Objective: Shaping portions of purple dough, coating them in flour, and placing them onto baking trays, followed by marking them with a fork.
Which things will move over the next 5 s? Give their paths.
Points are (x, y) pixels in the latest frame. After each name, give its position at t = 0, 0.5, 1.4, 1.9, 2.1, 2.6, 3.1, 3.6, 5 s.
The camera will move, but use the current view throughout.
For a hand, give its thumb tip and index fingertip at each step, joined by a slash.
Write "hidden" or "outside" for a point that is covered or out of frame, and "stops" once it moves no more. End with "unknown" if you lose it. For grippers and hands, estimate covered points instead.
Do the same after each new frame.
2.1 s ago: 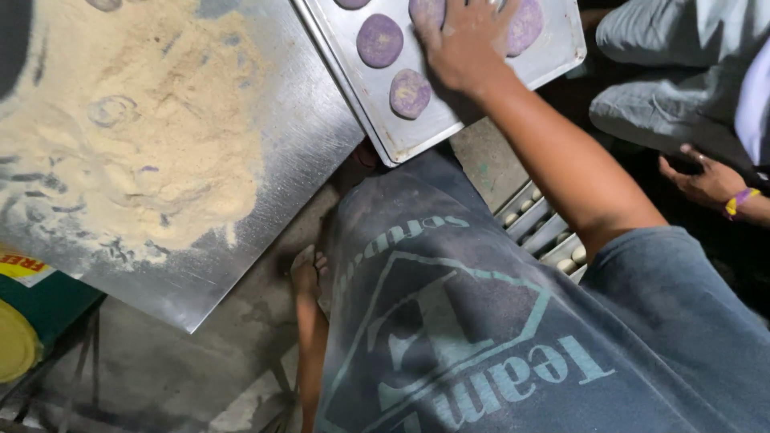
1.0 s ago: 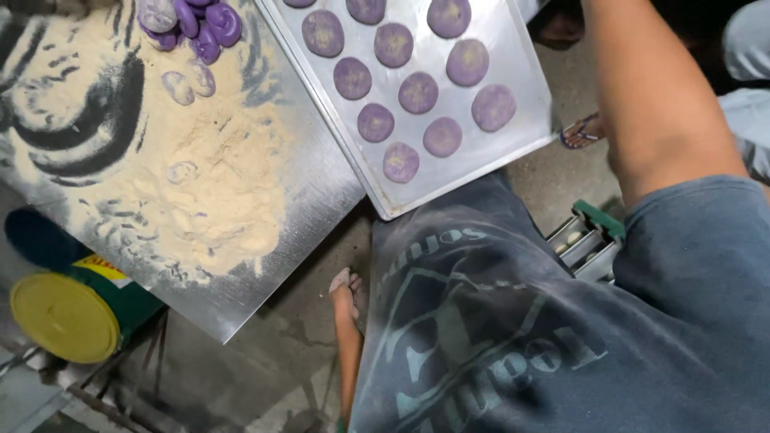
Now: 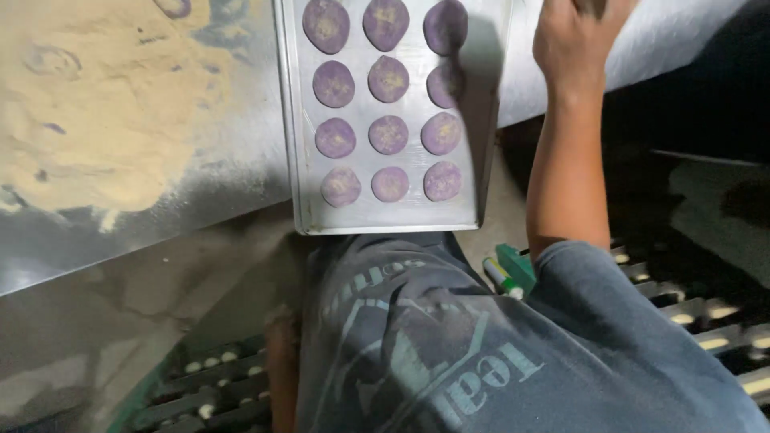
metal fork: hidden (555, 97) (457, 185) (465, 190) (480, 194) (473, 190) (449, 190) (369, 197) hidden
purple dough disc: (446, 84) (446, 84) (325, 101) (351, 128) (348, 117) stops
left hand: (286, 300)/(287, 298) (280, 289)/(282, 284) (325, 106)/(319, 69) (332, 133)/(343, 116) (338, 72)/(321, 52) (350, 111)/(348, 85) (342, 89)/(340, 63) (345, 201)/(358, 178) (318, 230)/(324, 215)

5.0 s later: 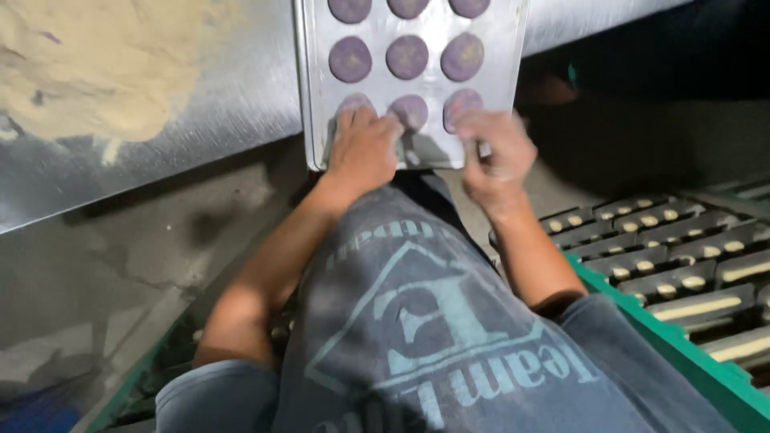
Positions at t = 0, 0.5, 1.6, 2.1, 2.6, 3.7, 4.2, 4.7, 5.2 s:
metal baking tray: (409, 36) (409, 36) (409, 36) (492, 21) (419, 42) (312, 78) (373, 57) (386, 64) (389, 46)
metal fork: hidden outside outside hidden hidden hidden (533, 31) (520, 36) (520, 36)
purple dough disc: (469, 5) (469, 5) (469, 5) (469, 5) (469, 5) (469, 5) (469, 5) (442, 71) (435, 65)
left hand: (390, 148)/(399, 131) (425, 67)/(416, 51) outside outside (340, 80)/(345, 63) (270, 181)/(268, 165) (287, 193)/(277, 181) (304, 185)/(288, 184) (282, 186)/(276, 161)
right hand: (454, 128)/(451, 124) (479, 12)/(475, 1) outside outside (398, 71)/(387, 65) (376, 163)/(368, 159) (520, 54)/(530, 58) (470, 158)/(474, 148) (487, 158)/(476, 173)

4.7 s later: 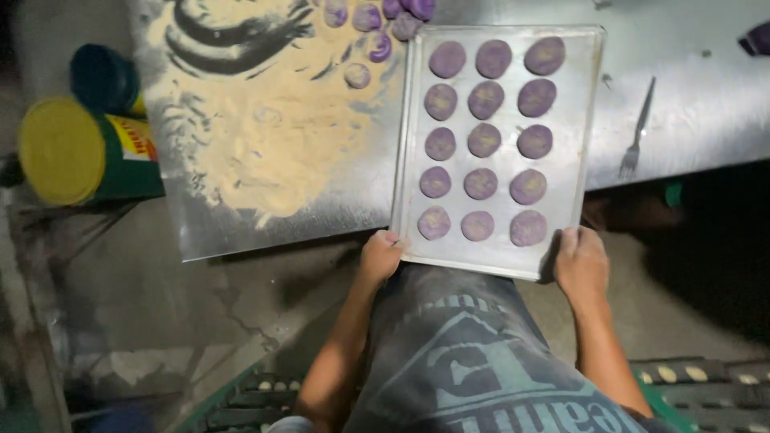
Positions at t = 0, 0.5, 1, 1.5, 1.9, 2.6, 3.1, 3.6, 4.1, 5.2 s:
metal baking tray: (491, 144) (495, 126) (274, 105) (130, 104) (106, 56) (147, 10) (152, 15) (136, 17) stops
metal baking tray: hidden hidden (410, 95) (410, 95) (410, 95) (410, 95) (410, 95) (410, 95) (436, 144) (433, 132)
purple dough disc: (535, 141) (555, 125) (328, 74) (134, 66) (102, 25) outside outside (137, 2) (137, 2) hidden
left hand: (404, 239)/(391, 237) (385, 228)/(385, 210) (207, 222)/(216, 202) (127, 199)/(133, 188) (81, 139)/(91, 132) (100, 96)/(112, 94) (99, 103)/(116, 103) (133, 185)/(130, 172) (257, 174)/(220, 152) (367, 140)/(368, 122)
right hand: (570, 233)/(576, 225) (588, 232)/(576, 248) (363, 163)/(371, 173) (190, 74)/(213, 80) (175, 43)/(190, 48) (193, 51)/(207, 48) (185, 69)/(203, 78) (412, 187)/(426, 189) (524, 226)/(553, 220) (511, 211)/(542, 199)

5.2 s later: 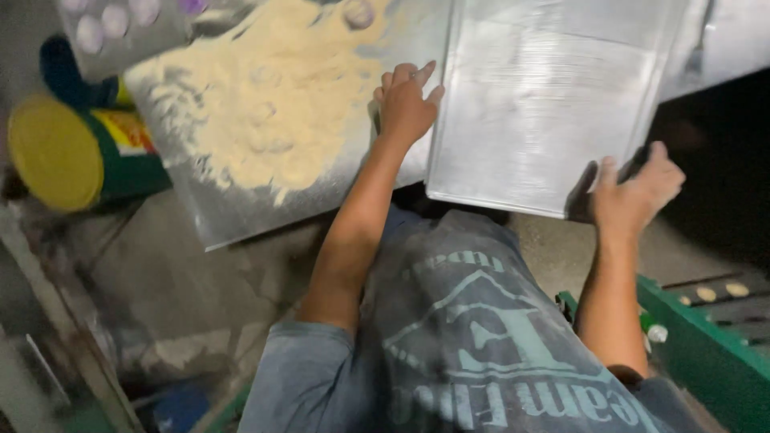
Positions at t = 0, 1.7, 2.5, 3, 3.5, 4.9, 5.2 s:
metal baking tray: (547, 84) (584, 93) stops
purple dough disc: hidden hidden (293, 137) (281, 148) (296, 151) (538, 0) outside
purple dough disc: hidden (337, 135) (357, 120) (331, 124) (282, 152) outside outside
left hand: (430, 97)/(427, 73) (269, 93)/(273, 72) (297, 139)/(281, 131) (284, 160)/(272, 144) (295, 162)/(277, 135) (540, 11)/outside (555, 33)/outside

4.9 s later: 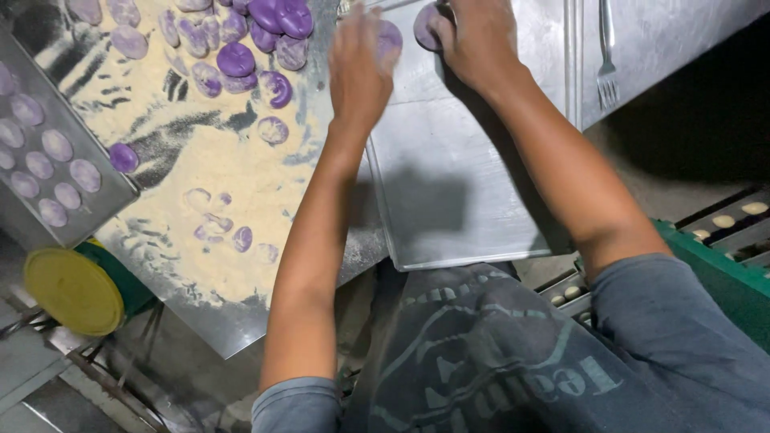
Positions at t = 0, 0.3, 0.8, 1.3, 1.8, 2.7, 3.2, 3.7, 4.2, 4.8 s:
purple dough disc: (384, 42) (377, 32) (352, 55) (326, 79) stops
purple dough disc: (432, 26) (422, 18) (411, 43) (402, 65) stops
purple dough disc: (243, 238) (243, 238) (243, 238) (227, 245) (233, 229) (259, 221) (446, 96) hidden hidden hidden
purple dough disc: (219, 207) (219, 207) (219, 207) (206, 227) (215, 237) (205, 226) (248, 224) (323, 191) (355, 145) (360, 143)
left hand: (389, 54)/(369, 17) (410, 74)/(379, 17) (269, 170)/(304, 131) (189, 256)/(184, 239) (190, 260)/(188, 246) (199, 252)/(181, 240) (246, 239)/(236, 205) (317, 201)/(314, 184) (352, 153)/(348, 140) (348, 167)/(352, 149)
right hand: (431, 27)/(443, 2) (405, 80)/(416, 10) (295, 196)/(274, 152) (227, 263)/(218, 242) (219, 241)/(224, 231) (243, 233)/(250, 222) (433, 97)/(442, 91) unknown

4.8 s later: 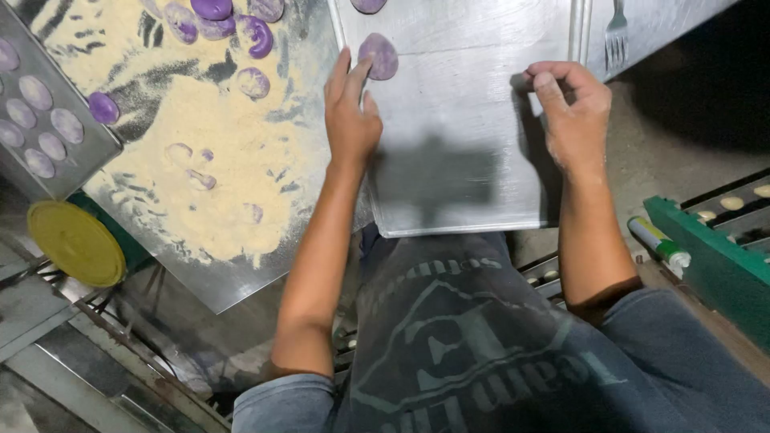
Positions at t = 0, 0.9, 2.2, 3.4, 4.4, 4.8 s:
purple dough disc: (378, 57) (414, 58) (370, 47) stops
purple dough disc: hidden hidden hidden (190, 177) (189, 155) (226, 165)
left hand: (362, 85)/(366, 59) (383, 51)/(404, 52) (258, 163)/(234, 139) (209, 170)/(214, 160) (211, 174)/(224, 163) (214, 173)/(227, 159)
right hand: (539, 77)/(532, 74) (428, 63)/(421, 47) (292, 138)/(272, 114) (180, 179)/(187, 171) (201, 176)/(196, 160) (232, 171)/(236, 163)

